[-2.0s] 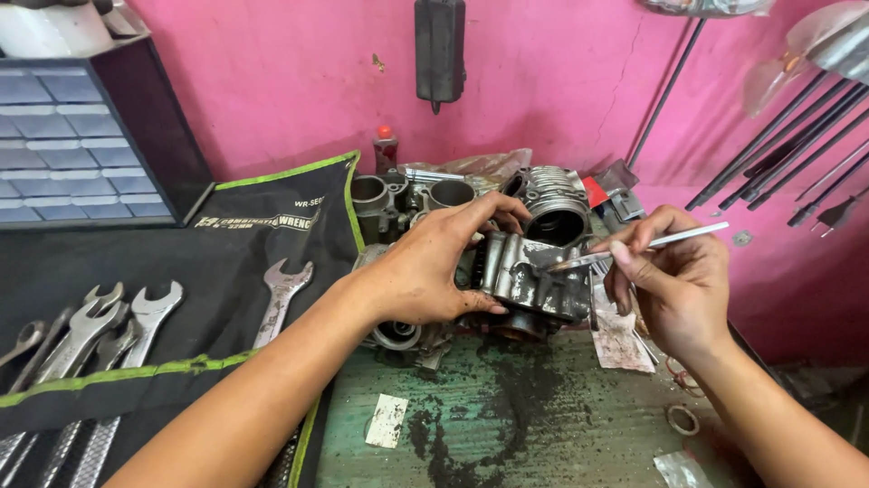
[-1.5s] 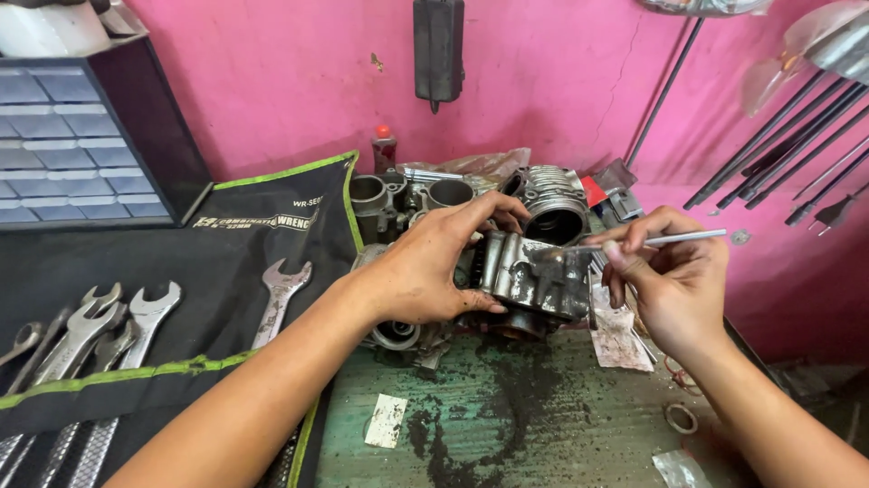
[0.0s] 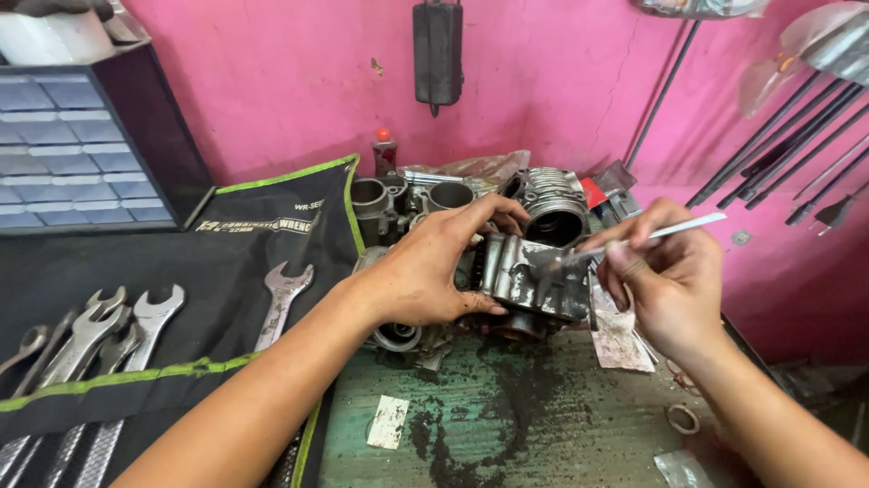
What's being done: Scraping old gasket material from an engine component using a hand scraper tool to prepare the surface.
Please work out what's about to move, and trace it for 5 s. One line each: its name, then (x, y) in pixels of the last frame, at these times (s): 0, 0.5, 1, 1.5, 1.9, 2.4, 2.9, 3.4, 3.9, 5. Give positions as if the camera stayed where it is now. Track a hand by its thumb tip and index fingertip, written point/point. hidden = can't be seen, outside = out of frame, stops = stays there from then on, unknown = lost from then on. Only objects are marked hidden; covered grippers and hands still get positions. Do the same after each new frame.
thin silver-handled scraper tool: (638, 239) (617, 221) (621, 230) (619, 228) (615, 219) (613, 232) (618, 229) (639, 231) (638, 234) (651, 239)
right hand: (611, 244)/(637, 254) (594, 227)/(624, 222) (598, 232)/(631, 231) (593, 234)/(620, 239) (589, 224)/(618, 230) (590, 235)/(615, 243) (596, 223)/(617, 243) (611, 233)/(635, 244) (607, 235)/(635, 246) (621, 243)/(653, 247)

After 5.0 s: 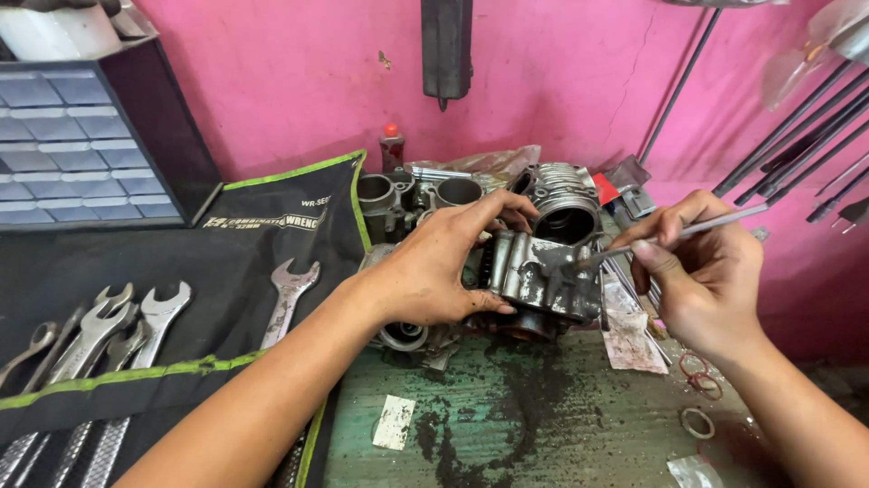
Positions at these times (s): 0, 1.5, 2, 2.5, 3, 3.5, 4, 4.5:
thin silver-handled scraper tool: (667, 237) (665, 234) (678, 241) (683, 237) (650, 227) (655, 222) (641, 243) (659, 229)
right hand: (635, 241)/(669, 245) (635, 239)/(668, 238) (652, 238)/(676, 249) (652, 244)/(686, 250) (618, 232)/(658, 226) (631, 225)/(655, 229) (610, 249)/(630, 258) (619, 227)/(646, 245)

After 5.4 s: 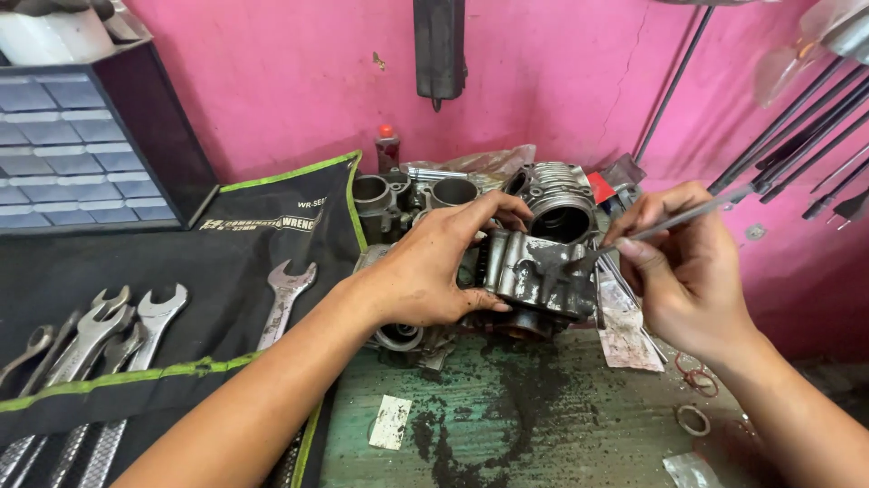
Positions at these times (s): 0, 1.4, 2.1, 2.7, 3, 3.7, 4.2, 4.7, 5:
thin silver-handled scraper tool: (660, 226) (651, 214) (651, 212) (653, 221) (656, 212) (680, 203) (676, 207) (664, 209) (664, 210)
right hand: (622, 238)/(649, 227) (620, 226)/(652, 211) (617, 225)/(642, 211) (616, 224)/(634, 218) (613, 215)/(645, 215) (626, 214)/(666, 214) (629, 228)/(663, 226) (620, 212)/(655, 215) (623, 208)/(655, 214)

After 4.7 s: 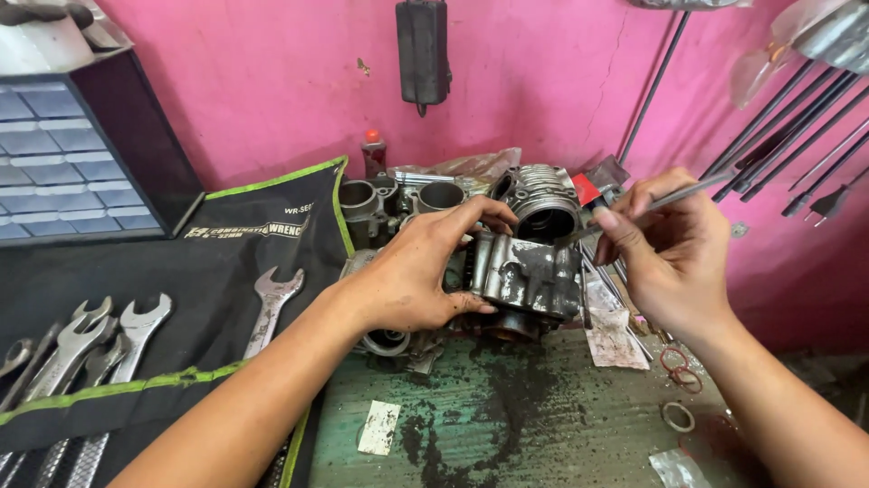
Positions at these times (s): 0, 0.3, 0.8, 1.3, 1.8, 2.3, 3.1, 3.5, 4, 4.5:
thin silver-handled scraper tool: (644, 209) (644, 210) (654, 208) (641, 218) (630, 209) (619, 212) (655, 203) (642, 204) (634, 208) (631, 210)
left hand: (489, 317)/(513, 226) (489, 318)/(513, 227) (492, 318)/(514, 226) (490, 319)/(512, 226) (492, 317)/(512, 227) (490, 318)/(513, 229) (490, 319)/(513, 228) (492, 317)/(513, 236) (493, 314)/(510, 239) (493, 317)/(512, 259)
right hand: (602, 213)/(635, 215) (604, 208)/(635, 214) (611, 215)/(647, 216) (598, 232)/(626, 223) (593, 218)/(620, 206) (587, 221)/(611, 205) (620, 208)/(651, 198) (596, 214)/(636, 198) (592, 222)/(622, 207) (591, 222)/(625, 208)

